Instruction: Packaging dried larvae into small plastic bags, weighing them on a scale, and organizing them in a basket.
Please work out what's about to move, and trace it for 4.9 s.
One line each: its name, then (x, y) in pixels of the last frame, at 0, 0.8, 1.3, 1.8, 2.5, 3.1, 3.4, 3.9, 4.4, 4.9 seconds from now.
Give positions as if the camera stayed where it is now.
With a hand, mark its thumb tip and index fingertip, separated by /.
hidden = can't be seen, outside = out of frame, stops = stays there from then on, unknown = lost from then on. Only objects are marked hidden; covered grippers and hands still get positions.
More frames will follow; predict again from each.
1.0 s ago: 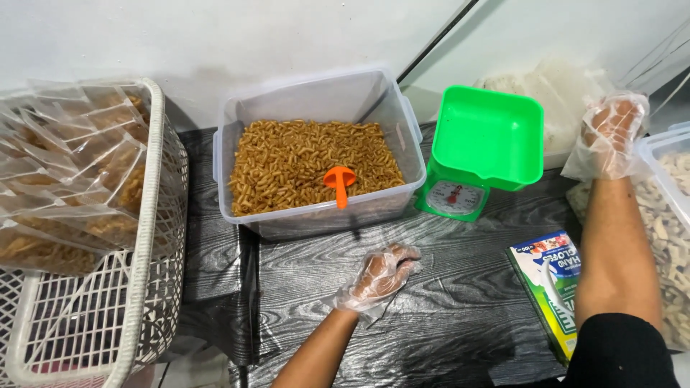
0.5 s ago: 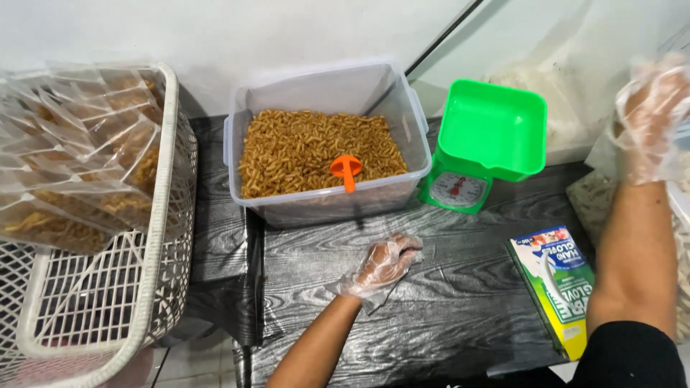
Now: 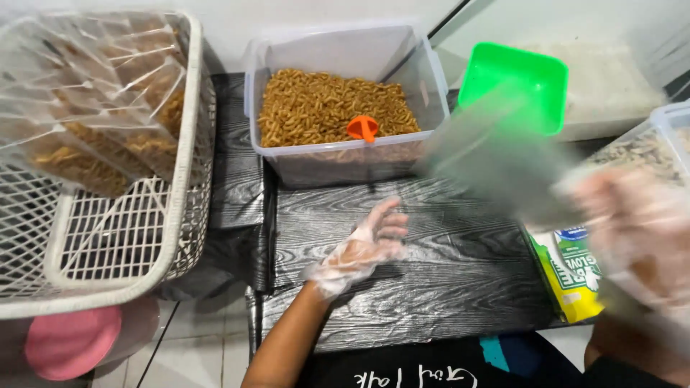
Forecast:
stack of empty clear plastic bags: (501, 156) (351, 225) (342, 225) (349, 230) (364, 235) (378, 236) (377, 237) (355, 222) stops
single small clear plastic bag: hidden hidden hidden hidden hidden hidden hidden (372, 210) (296, 156) (287, 151)
orange plastic scoop: (364, 128) (364, 128) (364, 128) (364, 128) (364, 128) (364, 128) (364, 128) (364, 128) (364, 127) (339, 106)
left hand: (398, 241)/(395, 205) (342, 226)/(325, 197) (332, 220)/(313, 198) (334, 230)/(311, 202) (353, 234)/(335, 198) (395, 255)/(367, 186) (390, 237)/(359, 179) (361, 215)/(366, 183) (325, 158)/(277, 124) (316, 146)/(270, 117)
right hand: (562, 212)/(542, 199) (364, 274)/(377, 210) (360, 258)/(360, 204) (365, 259)/(359, 197) (398, 211)/(389, 198) (391, 203)/(382, 191) (381, 224)/(376, 209) (382, 214)/(367, 211) (357, 137)/(356, 121) (327, 101)/(330, 103)

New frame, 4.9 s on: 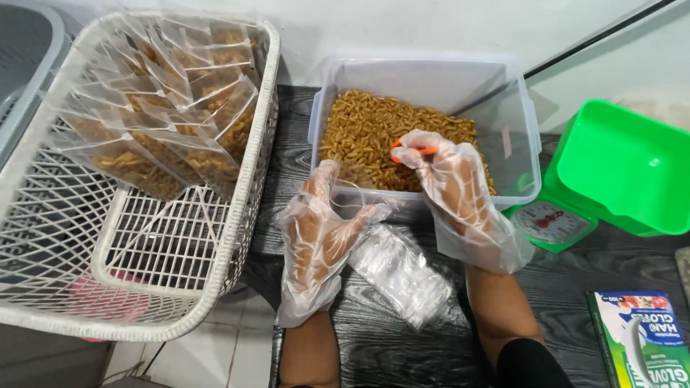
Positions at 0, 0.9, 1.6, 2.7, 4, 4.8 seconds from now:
single small clear plastic bag: (349, 200) (362, 194) (362, 194) (362, 189) (364, 193) (360, 188)
orange plastic scoop: (410, 152) (424, 172) (395, 175) (423, 159) (404, 173) (424, 168)
right hand: (401, 149)/(403, 151) (441, 137)/(440, 152) (426, 215)/(428, 196) (427, 147)/(423, 153) (431, 225)/(424, 201) (448, 137)/(436, 148)

